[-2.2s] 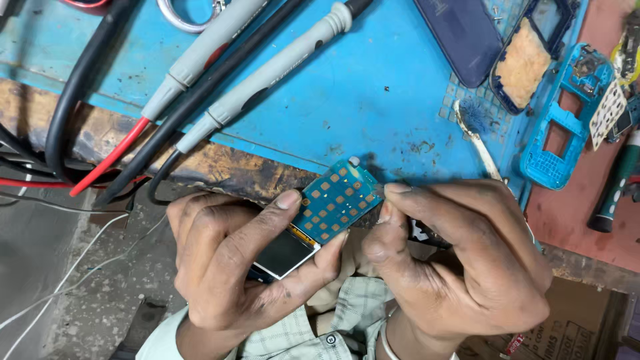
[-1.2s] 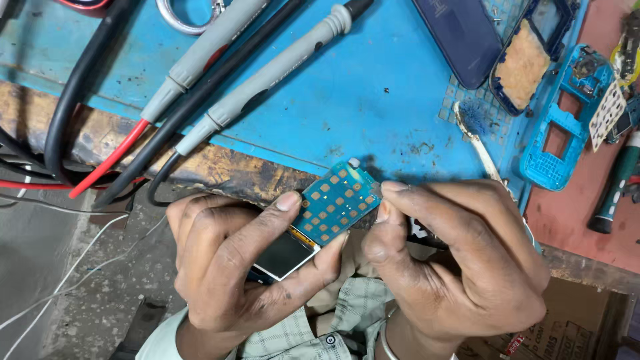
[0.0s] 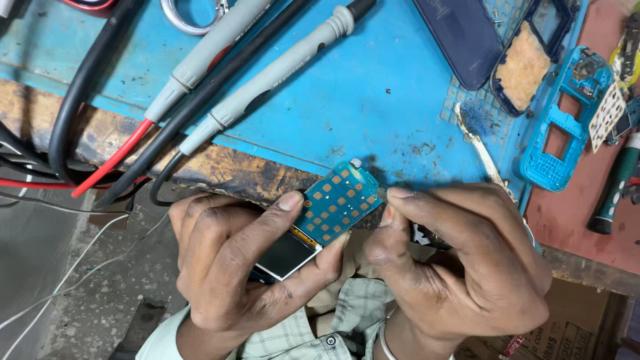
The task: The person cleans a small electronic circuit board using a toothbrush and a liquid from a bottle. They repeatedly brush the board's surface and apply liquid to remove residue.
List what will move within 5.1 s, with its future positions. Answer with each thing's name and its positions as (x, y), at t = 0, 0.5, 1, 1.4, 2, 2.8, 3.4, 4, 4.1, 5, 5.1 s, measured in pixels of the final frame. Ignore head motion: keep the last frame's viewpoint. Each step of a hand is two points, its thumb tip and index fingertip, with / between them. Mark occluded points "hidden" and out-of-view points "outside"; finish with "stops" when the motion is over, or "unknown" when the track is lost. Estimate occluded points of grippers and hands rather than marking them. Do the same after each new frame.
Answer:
teal phone circuit board with screen: (317, 221) (317, 220) (318, 218) (313, 219) (314, 216) (316, 226) (316, 230) (310, 236) stops
thin metal razor blade: (383, 195) (382, 189) (401, 196) (374, 184) (370, 174) (475, 223) (432, 213) (391, 203) (386, 201) (406, 178) (408, 175)
left hand: (341, 240)/(287, 200) (341, 240)/(288, 197) (333, 237)/(287, 192) (334, 234)/(285, 193) (333, 234)/(284, 192) (327, 246)/(305, 202) (335, 255)/(306, 193) (332, 260)/(301, 200) stops
right hand: (382, 201)/(411, 189) (383, 201)/(410, 189) (399, 207)/(437, 190) (383, 193)/(410, 179) (383, 190)/(405, 176) (487, 219)/(498, 194) (453, 211)/(505, 169) (408, 203)/(426, 181) (401, 201)/(415, 180) (396, 194)/(406, 181) (410, 189)/(427, 172)

